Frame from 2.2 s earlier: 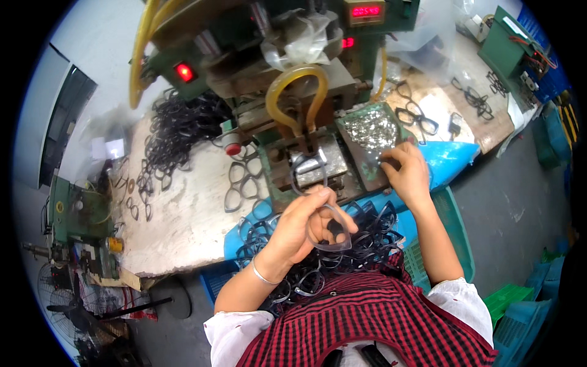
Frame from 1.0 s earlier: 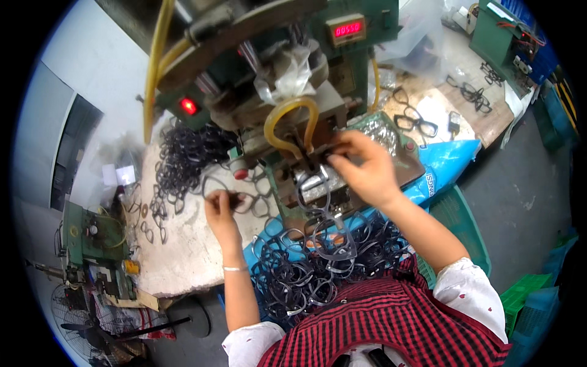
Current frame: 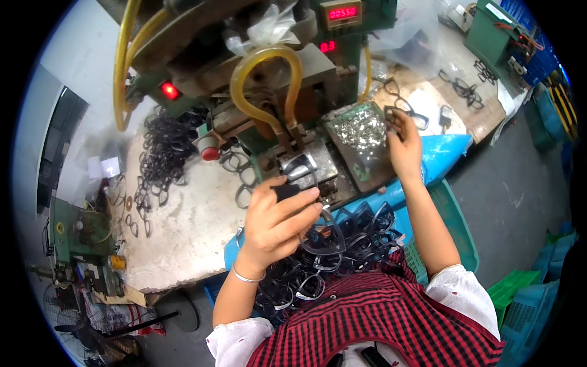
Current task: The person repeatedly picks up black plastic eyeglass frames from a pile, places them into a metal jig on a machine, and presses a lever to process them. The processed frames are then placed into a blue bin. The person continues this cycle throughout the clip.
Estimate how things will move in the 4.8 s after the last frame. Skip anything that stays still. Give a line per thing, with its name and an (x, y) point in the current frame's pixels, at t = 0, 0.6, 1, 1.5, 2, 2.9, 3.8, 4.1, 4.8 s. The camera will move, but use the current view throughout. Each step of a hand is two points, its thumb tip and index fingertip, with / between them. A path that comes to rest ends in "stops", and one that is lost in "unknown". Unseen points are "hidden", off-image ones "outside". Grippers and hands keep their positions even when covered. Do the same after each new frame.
dark plastic eyeglass frame: (246, 188) (246, 188) (241, 199) (212, 190) (193, 172) (314, 206) stops
dark plastic eyeglass frame: hidden hidden hidden hidden hidden hidden (217, 154) (213, 182) (198, 199)
left hand: (312, 217)/(318, 208) (236, 242)/(220, 231) (235, 214)/(244, 200) (219, 195)/(221, 184) (191, 192)/(193, 176) (309, 219)/(319, 208) (229, 156)/(225, 152) (221, 179)/(212, 170) (197, 204)/(195, 194)
right hand: (386, 134)/(389, 111) (366, 152)/(369, 149) (376, 149)/(375, 144) (333, 152)/(332, 137) (301, 159)/(307, 127) (389, 133)/(392, 115) (362, 150)/(362, 142) (410, 166)/(409, 159) (308, 156)/(312, 127)

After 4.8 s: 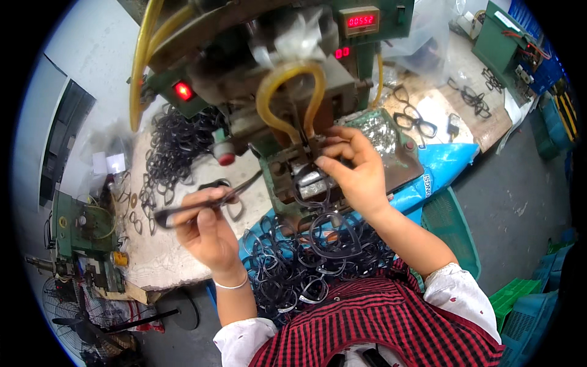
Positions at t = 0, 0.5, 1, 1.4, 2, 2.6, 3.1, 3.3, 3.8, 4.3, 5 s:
dark plastic eyeglass frame: (209, 201) (323, 211) (321, 215) (321, 215) (321, 215) (330, 212) hidden hidden hidden hidden hidden
dark plastic eyeglass frame: (229, 204) (229, 204) (229, 204) (220, 195) (183, 220) hidden hidden hidden hidden hidden hidden
pile of black eyeglass frames: (179, 142) (179, 142) (179, 142) (179, 142) (198, 125) (180, 142) (180, 142) (180, 142) (177, 140) (191, 139) (186, 148)
left hand: (207, 206)/(206, 195) (320, 222)/(326, 212) (283, 220)/(292, 210) (227, 204)/(224, 201) (177, 193)/(176, 189) (229, 176)/(236, 167) (176, 188)/(173, 185) (144, 206)/(134, 210) (148, 161)/(145, 162) (180, 168)/(180, 167) (224, 209)/(219, 207)
right hand: (321, 162)/(326, 133) (368, 144)/(373, 115) (390, 166)/(390, 162) (394, 156)/(394, 150) (407, 157)/(407, 154) (317, 164)/(327, 130) (384, 150)/(386, 127) (403, 150)/(404, 136) (435, 148)/(422, 146) (417, 149)/(415, 141) (392, 154)/(388, 149)

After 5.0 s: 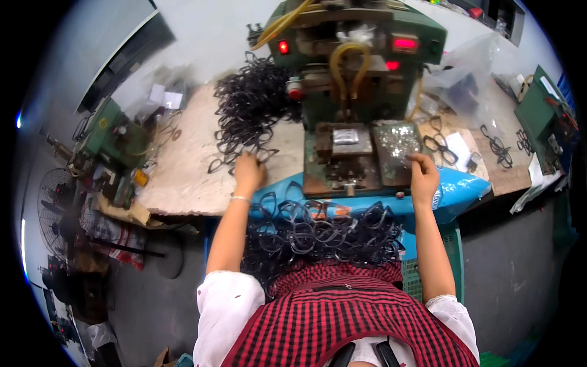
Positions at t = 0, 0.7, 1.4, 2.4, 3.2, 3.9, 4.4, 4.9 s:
dark plastic eyeglass frame: (252, 167) (339, 198) (347, 187) (352, 192) hidden hidden hidden hidden
dark plastic eyeglass frame: hidden hidden hidden (241, 159) (286, 99) (347, 166) stops
left hand: (259, 165)/(255, 162) (340, 184)/(346, 178) (345, 181)/(356, 170) (244, 149)/(242, 147) (281, 107)/(286, 103) (337, 185)/(350, 171) (244, 172)/(249, 155) (268, 156)/(269, 152)
right hand: (414, 162)/(412, 156) (405, 169)/(409, 169) (387, 139)/(387, 136) (427, 179)/(429, 173) (352, 135)/(365, 113) (403, 135)/(404, 134) (408, 145)/(408, 141) (417, 163)/(417, 158)

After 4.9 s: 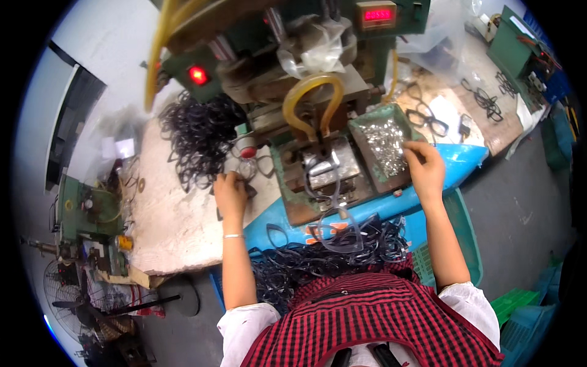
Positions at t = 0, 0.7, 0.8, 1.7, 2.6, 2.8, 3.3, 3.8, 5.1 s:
dark plastic eyeglass frame: (235, 193) (209, 182) (215, 151) (331, 201) (332, 203) (332, 203) (332, 203) hidden hidden
dark plastic eyeglass frame: hidden hidden hidden (236, 200) (236, 200) (237, 194) (237, 191) (235, 162) (334, 204)
left hand: (239, 182)/(238, 178) (202, 197)/(204, 177) (216, 162)/(216, 142) (329, 215)/(337, 206) (219, 189)/(217, 186) (232, 183)/(225, 185) (229, 172)/(231, 175) (233, 176)/(234, 163) (293, 303)/(302, 282)
right hand: (409, 152)/(407, 146) (332, 153)/(344, 115) (326, 156)/(340, 118) (392, 141)/(396, 138) (389, 125)/(389, 119) (405, 146)/(405, 139) (339, 150)/(345, 121) (329, 169)/(341, 127) (393, 132)/(393, 127)

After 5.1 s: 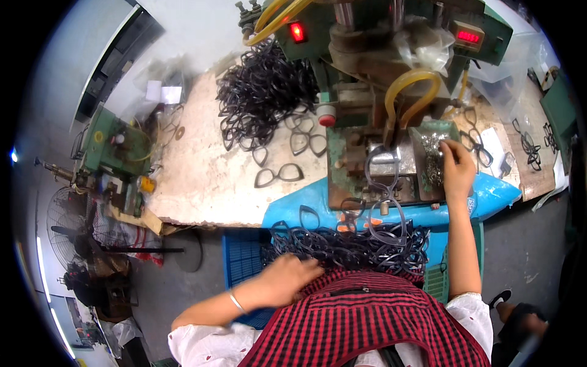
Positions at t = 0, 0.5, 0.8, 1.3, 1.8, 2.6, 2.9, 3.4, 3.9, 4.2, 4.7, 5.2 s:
dark plastic eyeglass frame: (279, 175) (280, 164) (280, 164) (307, 136) (381, 196) (383, 197) (383, 197) (377, 198) hidden hidden hidden hidden
dark plastic eyeglass frame: hidden hidden hidden hidden (274, 151) (274, 151) (263, 164) (271, 164) (386, 203) (388, 194) stops
left hand: (304, 287)/(319, 269) (284, 163)/(280, 165) (279, 145)/(283, 148) (311, 140)/(320, 129) (375, 206)/(387, 201) (258, 142)/(250, 146) (258, 154)/(261, 153) (267, 152)/(268, 149) (368, 212)/(387, 200) (374, 209)/(389, 203) (269, 201)/(253, 184) (265, 167)/(264, 160)
right hand: (445, 147)/(447, 142) (457, 173)/(457, 169) (404, 143)/(412, 127) (394, 163)/(411, 121) (448, 195)/(456, 180) (433, 147)/(435, 142) (463, 180)/(464, 173) (398, 149)/(414, 122) (415, 148)/(419, 118) (449, 181)/(457, 166) (445, 162)/(449, 162) (451, 170)/(453, 167)

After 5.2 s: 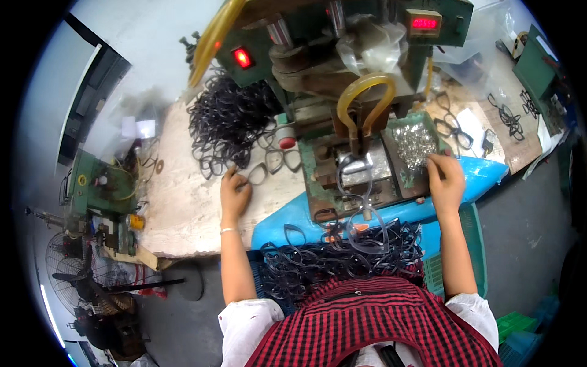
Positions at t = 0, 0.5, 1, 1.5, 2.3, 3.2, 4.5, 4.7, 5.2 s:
dark plastic eyeglass frame: (223, 169) (249, 180) (246, 245) (357, 203) (367, 200) (357, 206) hidden hidden hidden
dark plastic eyeglass frame: hidden hidden (220, 162) (220, 162) (204, 165) (261, 173) (366, 204) stops
left hand: (247, 188)/(246, 181) (248, 168)/(256, 171) (240, 227)/(274, 229) (368, 184)/(367, 202) (196, 167)/(194, 156) (251, 172)/(254, 167) (298, 237)/(282, 219) (210, 168)/(207, 162) (223, 178)/(222, 178)
right hand: (431, 162)/(432, 158) (376, 151)/(379, 132) (362, 164)/(373, 126) (429, 161)/(434, 146) (414, 144)/(416, 137) (369, 153)/(384, 124) (423, 154)/(428, 151) (421, 142)/(421, 137) (449, 174)/(450, 165)

